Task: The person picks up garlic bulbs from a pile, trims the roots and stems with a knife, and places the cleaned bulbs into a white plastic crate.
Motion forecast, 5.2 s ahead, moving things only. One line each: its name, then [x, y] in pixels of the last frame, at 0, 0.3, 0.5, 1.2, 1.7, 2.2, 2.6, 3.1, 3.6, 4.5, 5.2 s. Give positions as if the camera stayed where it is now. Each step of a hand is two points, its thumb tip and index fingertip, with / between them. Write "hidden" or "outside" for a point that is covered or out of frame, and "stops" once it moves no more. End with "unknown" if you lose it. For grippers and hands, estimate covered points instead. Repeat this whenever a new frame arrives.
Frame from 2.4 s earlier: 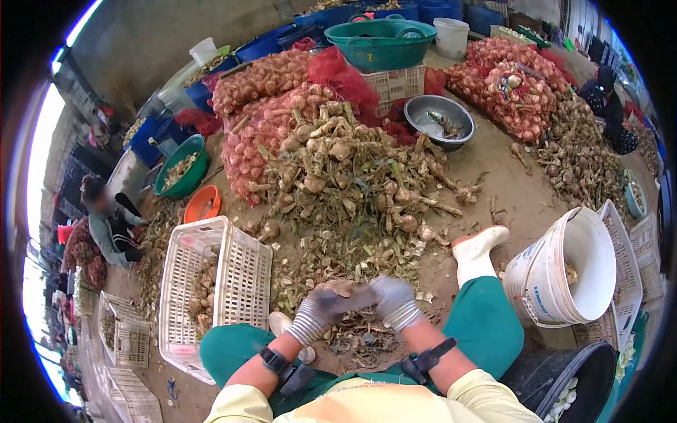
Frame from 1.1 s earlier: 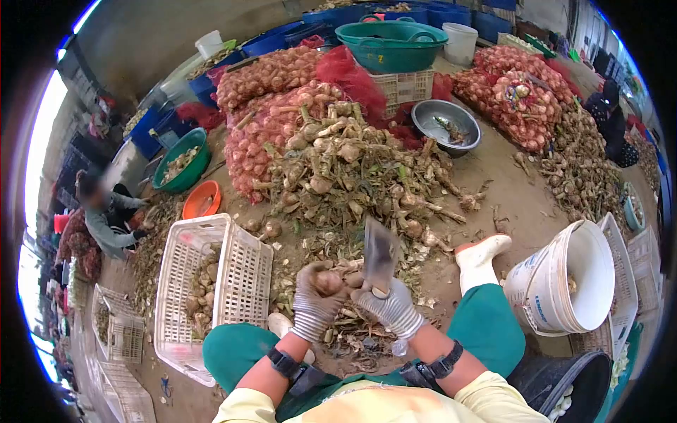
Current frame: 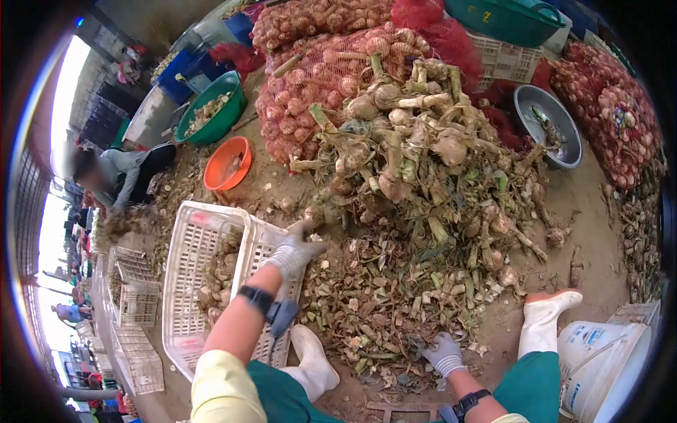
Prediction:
broad-bladed knife: [419, 343] [422, 329] [427, 326] [409, 367] [394, 401] outside outside outside [453, 412] [438, 319] [449, 353]
garlic bulb with stem: [312, 219] [312, 219] [318, 233] [374, 355] outside [377, 397] [392, 388] outside [367, 399] hidden hidden
left hand: [326, 246]/[312, 225] [324, 218]/[310, 212] [326, 223]/[317, 212] [381, 385]/[391, 345] outside/[388, 419] [371, 396]/[392, 388] [381, 381]/[400, 374] [373, 399]/[401, 404] [392, 405]/[365, 370] [363, 206]/[354, 189] [382, 357]/[378, 339]
right hand: [424, 354]/[433, 344] [427, 350]/[439, 343] [428, 351]/[439, 345] [416, 381]/[420, 372] [458, 382]/[463, 372] outside outside [460, 368]/[468, 361] outside [428, 351]/[436, 338] [447, 363]/[450, 353]

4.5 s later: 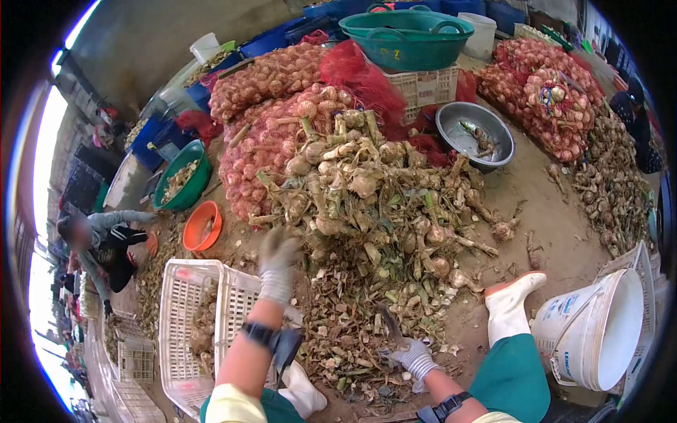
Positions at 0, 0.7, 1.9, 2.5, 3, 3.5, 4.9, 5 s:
broad-bladed knife: [391, 326] [391, 345] [333, 414] [430, 323] [357, 397] [331, 421] [347, 413] [342, 415]
garlic bulb with thick stem: hidden [327, 338] [329, 371] [318, 395] [339, 384] [334, 372] stops
left hand: [292, 240]/[288, 230] [332, 354]/[328, 341] [338, 392]/[342, 366] [312, 392]/[321, 375] [358, 405]/[359, 386] [320, 372]/[339, 368] [342, 383]/[351, 370] [341, 382]/[349, 369]
right hand: [388, 354]/[396, 344] [390, 353]/[393, 346] [376, 415]/[375, 407] [428, 355]/[431, 344] [393, 394]/[389, 387] [376, 422]/[377, 417] [393, 420]/[393, 410] [389, 421]/[389, 412]

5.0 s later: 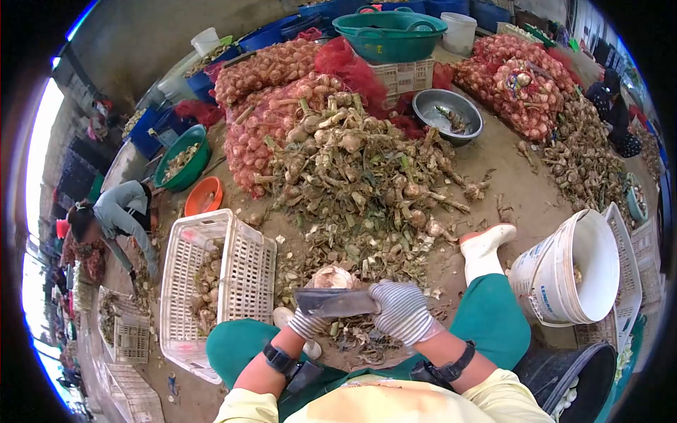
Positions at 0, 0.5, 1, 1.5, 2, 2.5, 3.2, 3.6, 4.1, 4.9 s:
broad-bladed knife: [337, 302] [417, 263] [367, 297] [371, 255] [412, 268] [413, 264] [402, 267] [317, 300] [366, 269] [311, 337]
garlic bulb with thick stem: [332, 281] [342, 300] [348, 278] [344, 290] hidden hidden hidden hidden hidden hidden
garlic bulb with thick stem: hidden hidden hidden hidden hidden hidden [284, 209] [309, 278] [322, 327] [314, 302]
left hand: [335, 290]/[342, 279] [329, 283]/[345, 282] [350, 294]/[344, 270] [351, 289]/[351, 278] [196, 225]/[180, 214] [292, 161]/[297, 147] [308, 223]/[302, 203] [311, 288]/[326, 277] [333, 338]/[339, 317] [299, 293]/[322, 292]
right hand: [379, 307]/[379, 299] [421, 273]/[421, 269] [368, 299]/[372, 288] [365, 298]/[373, 289] [410, 280]/[416, 274] [413, 272]/[418, 268] [402, 276]/[408, 271] [353, 301]/[353, 292] [398, 290]/[395, 281] [349, 330]/[348, 322]

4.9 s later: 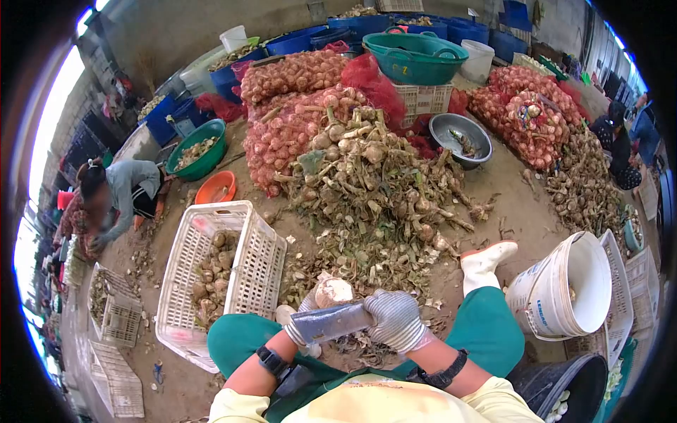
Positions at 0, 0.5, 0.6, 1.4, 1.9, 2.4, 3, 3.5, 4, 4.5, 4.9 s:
broad-bladed knife: [332, 323] [342, 318] [351, 295] [398, 255] [386, 275] [409, 270] [405, 267] [406, 272] [397, 278] [395, 251] [346, 316]
garlic bulb with thick stem: [333, 293] [344, 295] [351, 311] [366, 303] [346, 306] hidden hidden hidden hidden hidden hidden
large garlic bulb with stem: hidden hidden hidden hidden hidden hidden [333, 187] [330, 223] [334, 261] [350, 284] [347, 291]
left hand: [320, 283]/[342, 284] [348, 305]/[357, 296] [359, 316]/[362, 300] [364, 314]/[356, 269] [352, 298]/[354, 290] [231, 237]/[220, 222] [341, 195]/[323, 184] [318, 212]/[330, 219] [334, 261]/[330, 245] [370, 306]/[372, 280] [349, 303]/[361, 299]
right hand: [369, 318]/[370, 310] [383, 314]/[386, 308] [389, 302]/[393, 297] [376, 287]/[377, 287] [395, 289]/[396, 284] [410, 296]/[415, 288] [410, 285]/[416, 282] [408, 281]/[412, 278] [397, 306]/[401, 297] [380, 289]/[381, 285] [386, 311]/[385, 302]

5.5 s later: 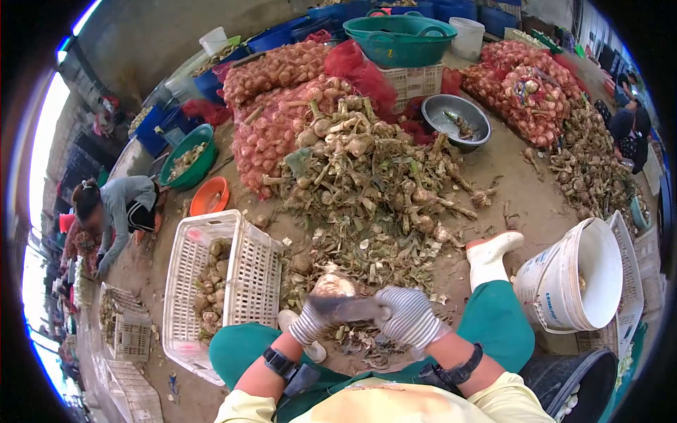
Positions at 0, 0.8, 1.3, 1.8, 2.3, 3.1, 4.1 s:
broad-bladed knife: [347, 309] [342, 304] [405, 278] [393, 263] [396, 269] [409, 252] [373, 303]
small garlic bulb: hidden hidden hidden hidden hidden [346, 277] [349, 308]
left hand: [345, 308]/[352, 294] [336, 299]/[342, 286] [347, 309]/[346, 283] [246, 219]/[250, 221] [333, 202]/[323, 193] [358, 287]/[342, 271] [355, 312]/[365, 305]
right hand: [382, 309]/[383, 305] [383, 305]/[383, 299] [414, 287]/[417, 280] [400, 284]/[403, 281] [398, 280]/[405, 277] [405, 281]/[410, 273] [395, 308]/[390, 297]

